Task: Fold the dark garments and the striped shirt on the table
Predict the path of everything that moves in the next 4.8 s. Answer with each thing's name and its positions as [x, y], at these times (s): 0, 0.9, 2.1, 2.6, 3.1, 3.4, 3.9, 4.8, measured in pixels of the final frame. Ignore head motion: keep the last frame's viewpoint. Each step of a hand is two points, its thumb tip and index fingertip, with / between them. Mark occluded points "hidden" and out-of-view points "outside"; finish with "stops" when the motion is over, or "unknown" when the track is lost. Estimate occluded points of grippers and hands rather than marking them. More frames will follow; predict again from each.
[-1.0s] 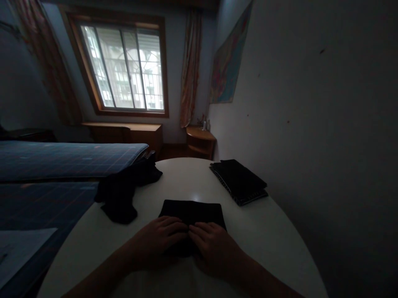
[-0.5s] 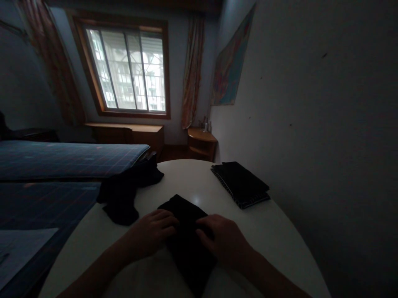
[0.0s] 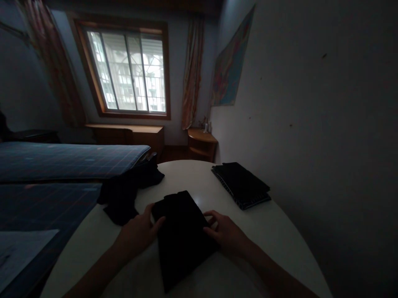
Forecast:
folded black garment: [184, 235] [227, 205] hidden [250, 175] [249, 179] stops
dark navy polo shirt: [127, 190] [127, 190] [127, 190] [127, 190] [131, 183] [164, 188] [189, 214] [194, 204]
left hand: [161, 216]/[155, 205] [194, 196]/[193, 178] unknown
right hand: [206, 231]/[202, 218] [221, 203]/[222, 202] unknown

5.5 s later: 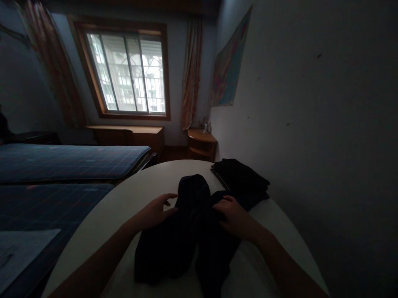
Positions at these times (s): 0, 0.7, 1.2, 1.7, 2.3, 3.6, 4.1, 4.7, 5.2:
dark navy polo shirt: [192, 229] [189, 234] [184, 235] [188, 234] [193, 241] [197, 248] [195, 235] [194, 246] [203, 231]
left hand: [176, 209]/[178, 198] [155, 191]/[157, 185] [170, 202]/[169, 187] [173, 197]/[177, 194] [176, 200]/[178, 191] [182, 216]/[187, 196] [172, 187]/[170, 187] [165, 196]/[168, 184] [152, 193]/[146, 182]
right hand: [217, 222]/[211, 215] [214, 222]/[208, 206] [216, 271]/[215, 271] [205, 210]/[203, 207] [212, 213]/[210, 211] [206, 226]/[195, 208] [218, 196]/[219, 187] [194, 224]/[187, 223] [227, 194]/[223, 189]

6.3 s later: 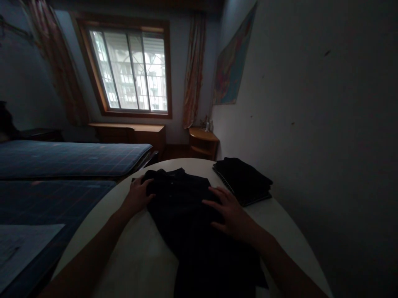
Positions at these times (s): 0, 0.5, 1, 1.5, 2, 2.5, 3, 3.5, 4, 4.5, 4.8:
dark navy polo shirt: [198, 228] [207, 222] [201, 221] [198, 206] [190, 204] [192, 203] [191, 201] [192, 199] [193, 200] [193, 200] [191, 194]
left hand: [152, 193]/[152, 180] [160, 194]/[160, 188] [162, 211]/[166, 205] [161, 189]/[163, 189] [164, 193]/[165, 185] [181, 206]/[182, 207] [176, 196]/[177, 196] [194, 221]/[191, 202] [181, 216]/[187, 198] [184, 214]/[188, 195] [198, 219]/[192, 191]
right hand: [215, 220]/[205, 200] [234, 193]/[227, 190] [225, 225]/[208, 222] [239, 199]/[226, 190] [220, 216]/[211, 211] [225, 221]/[208, 203] [207, 272]/[188, 230] [210, 215]/[204, 212] [202, 261]/[185, 235] [193, 249]/[187, 247] [206, 215]/[201, 213]

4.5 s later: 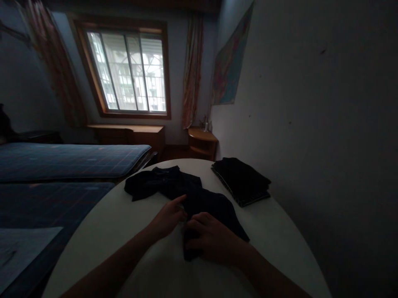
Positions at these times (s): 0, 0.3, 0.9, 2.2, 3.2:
left hand: [182, 215]/[186, 196] [195, 220]/[190, 192] [202, 221]/[202, 208] [188, 201]/[188, 206] [164, 186]/[166, 182]
right hand: [191, 250]/[185, 248] [204, 216]/[199, 214] [204, 210]/[202, 209] [219, 207]/[212, 190] [233, 194]/[227, 186]

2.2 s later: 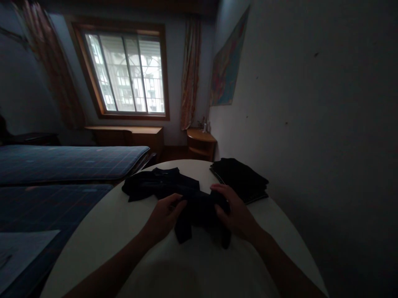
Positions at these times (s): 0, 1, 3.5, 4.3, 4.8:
dark navy polo shirt: [188, 198] [189, 196] [169, 229] [162, 230] [163, 232]
left hand: [186, 202]/[186, 207] [163, 186]/[165, 183] [120, 190]/[119, 184] [158, 196]/[157, 187] [162, 212]/[162, 215]
right hand: [218, 207]/[211, 190] [231, 194]/[225, 186] outside [194, 271]/[182, 271] [203, 266]/[193, 264]

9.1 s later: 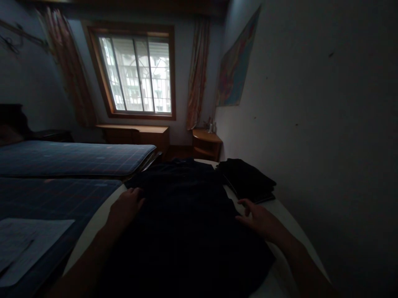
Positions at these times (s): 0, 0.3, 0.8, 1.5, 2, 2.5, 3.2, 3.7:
dark navy polo shirt: [185, 225] [187, 224] [184, 221] [183, 222] [184, 228] [178, 225] [175, 222] [174, 222]
left hand: [144, 200]/[143, 195] [173, 234]/[177, 222] [164, 258]/[166, 266] [171, 246]/[172, 252] [182, 214]/[184, 208] [180, 196]/[178, 185] [214, 223]/[215, 204] [204, 214]/[207, 208]
right hand: [239, 218]/[238, 205] [229, 232]/[224, 219] [221, 286]/[215, 284] [211, 284]/[212, 287] [211, 220]/[206, 214] [224, 184]/[221, 176] [222, 172]/[220, 168] [207, 191]/[204, 188]

